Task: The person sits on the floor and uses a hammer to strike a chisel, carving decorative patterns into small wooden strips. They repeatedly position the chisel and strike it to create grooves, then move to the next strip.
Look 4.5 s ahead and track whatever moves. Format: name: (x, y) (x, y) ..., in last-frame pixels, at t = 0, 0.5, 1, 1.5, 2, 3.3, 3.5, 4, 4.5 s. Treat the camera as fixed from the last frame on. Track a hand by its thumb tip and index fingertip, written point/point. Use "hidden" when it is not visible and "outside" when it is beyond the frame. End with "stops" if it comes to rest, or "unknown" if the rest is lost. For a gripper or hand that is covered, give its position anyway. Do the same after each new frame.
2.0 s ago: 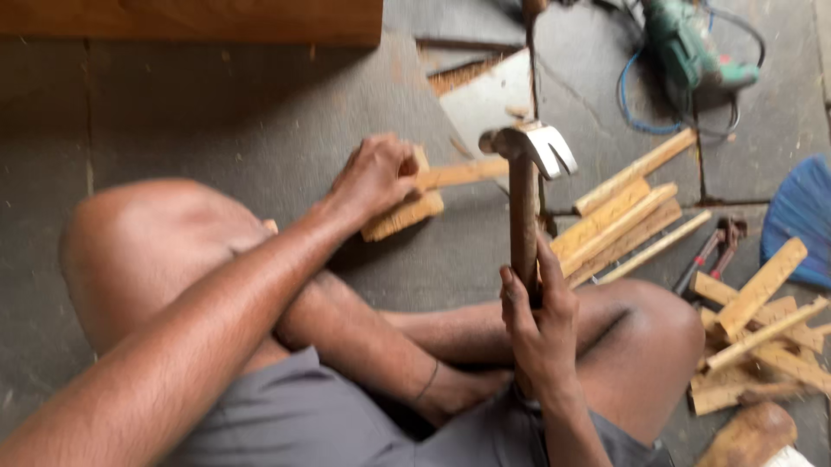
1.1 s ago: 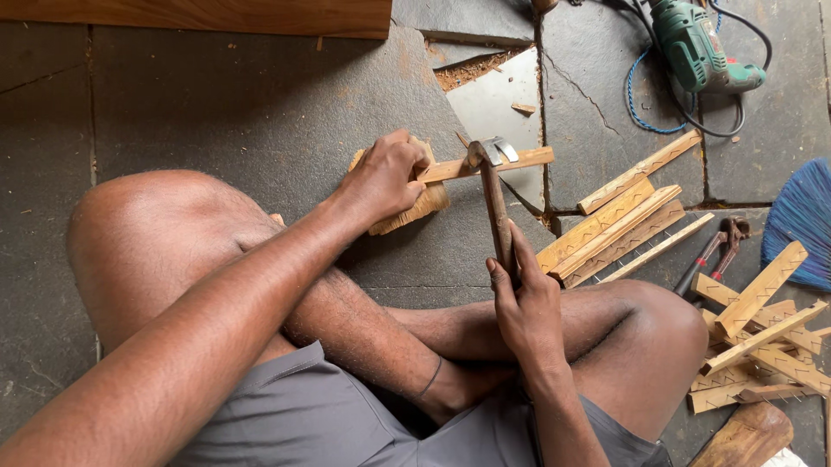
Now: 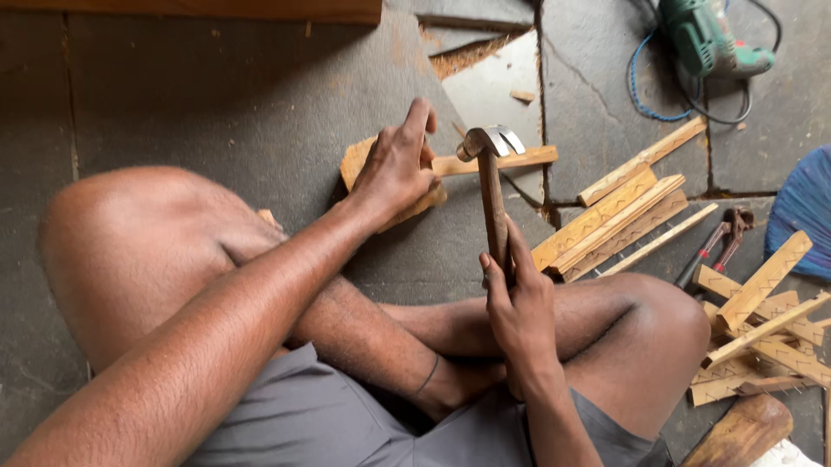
claw hammer with wooden handle: (496, 222) (523, 272) (513, 243) (523, 230) (509, 272) (519, 245) (488, 269) (474, 256) (521, 267)
short wooden strip: (476, 162) (499, 77) (725, 273) stops
long wooden strip with nails: (657, 241) (657, 241) (676, 232) (767, 188) (368, 194) (351, 188) (349, 191) (350, 188) (342, 169)
left hand: (427, 167)/(430, 132) (453, 99)/(455, 108) (657, 265)/(647, 237) (684, 200)/(711, 185) (349, 225)/(352, 198) (354, 201)/(348, 182) (354, 204)/(345, 183) (349, 201)/(345, 182) (347, 182)/(342, 185)
right hand: (487, 259)/(509, 217) (524, 253)/(519, 253) (507, 239)/(504, 241) (519, 239)/(515, 233) (503, 257)/(502, 251) (483, 296)/(526, 249) (472, 299)/(509, 249) (462, 273)/(493, 220) (500, 278)/(536, 234)

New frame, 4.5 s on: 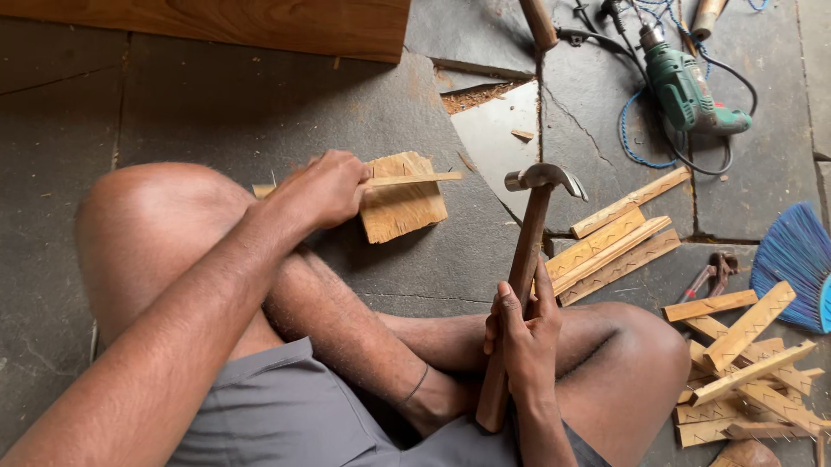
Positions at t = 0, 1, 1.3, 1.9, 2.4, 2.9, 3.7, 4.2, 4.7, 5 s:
claw hammer with wooden handle: (519, 279) (503, 287) (498, 285) (466, 306) (454, 290) (450, 285) (451, 290) (478, 292) (511, 306) (512, 296)
long wooden strip with nails: (361, 183) (401, 153) (396, 138) (396, 134) (393, 127) (394, 119) (389, 129) (399, 117) (415, 177) (362, 191)
left hand: (366, 194)/(361, 196) (413, 173)/(409, 120) (407, 149)/(371, 104) (407, 146)/(399, 115) (404, 144)/(396, 112) (404, 141)/(394, 109) (397, 138)/(393, 109) (394, 133)/(402, 106) (410, 178)/(420, 175) (372, 195)/(362, 200)
right hand: (500, 287)/(534, 250) (483, 307)/(516, 262) (480, 313)/(513, 265) (449, 335)/(470, 280) (451, 326)/(472, 271) (446, 323)/(466, 267) (445, 321)/(469, 266) (462, 316)/(494, 266) (493, 309)/(521, 274) (492, 306)/(525, 267)

